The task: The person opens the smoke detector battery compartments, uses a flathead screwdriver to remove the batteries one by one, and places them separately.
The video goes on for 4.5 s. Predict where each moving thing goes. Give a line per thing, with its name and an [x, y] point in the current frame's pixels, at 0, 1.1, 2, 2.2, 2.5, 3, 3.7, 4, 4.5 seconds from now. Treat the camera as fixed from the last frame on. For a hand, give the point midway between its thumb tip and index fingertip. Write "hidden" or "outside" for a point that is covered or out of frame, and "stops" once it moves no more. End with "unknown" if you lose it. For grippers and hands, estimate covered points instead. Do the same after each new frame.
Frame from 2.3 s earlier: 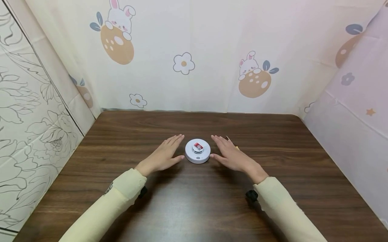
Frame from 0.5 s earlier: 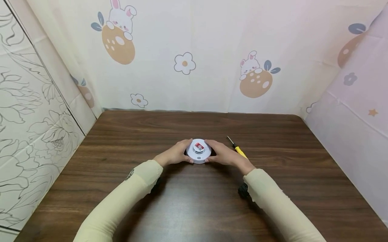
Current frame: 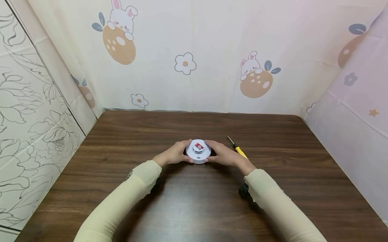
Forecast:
right hand: [210, 150] [211, 146] [212, 143] [212, 143] [212, 142] [212, 144] stops

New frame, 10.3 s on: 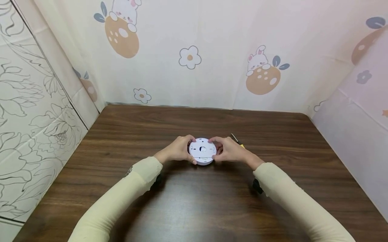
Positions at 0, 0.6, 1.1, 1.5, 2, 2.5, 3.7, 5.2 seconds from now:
white mounting plate: [202, 149] [203, 149] [202, 150] [202, 150] [202, 151] [202, 149] [216, 129] [214, 133]
right hand: [216, 150] [216, 151] [210, 151] [209, 152] [209, 152] [210, 150] [225, 131] [223, 135]

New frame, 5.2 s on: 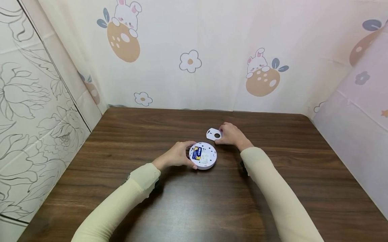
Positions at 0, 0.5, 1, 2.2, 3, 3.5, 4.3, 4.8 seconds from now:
right hand: [224, 137] [224, 137] [229, 135] [249, 149] [252, 154] stops

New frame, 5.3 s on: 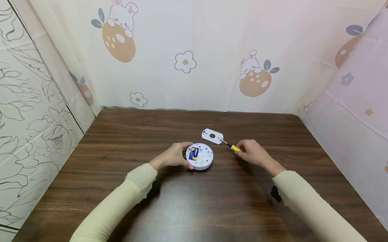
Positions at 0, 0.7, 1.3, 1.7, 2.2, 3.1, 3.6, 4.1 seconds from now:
yellow-handled screwdriver: [236, 149] [231, 147] [231, 147] [229, 150] [227, 148] [222, 145] [218, 144] [217, 144]
right hand: [243, 152] [238, 151] [239, 151] [237, 153] [237, 150] [234, 144] [230, 143] [227, 144]

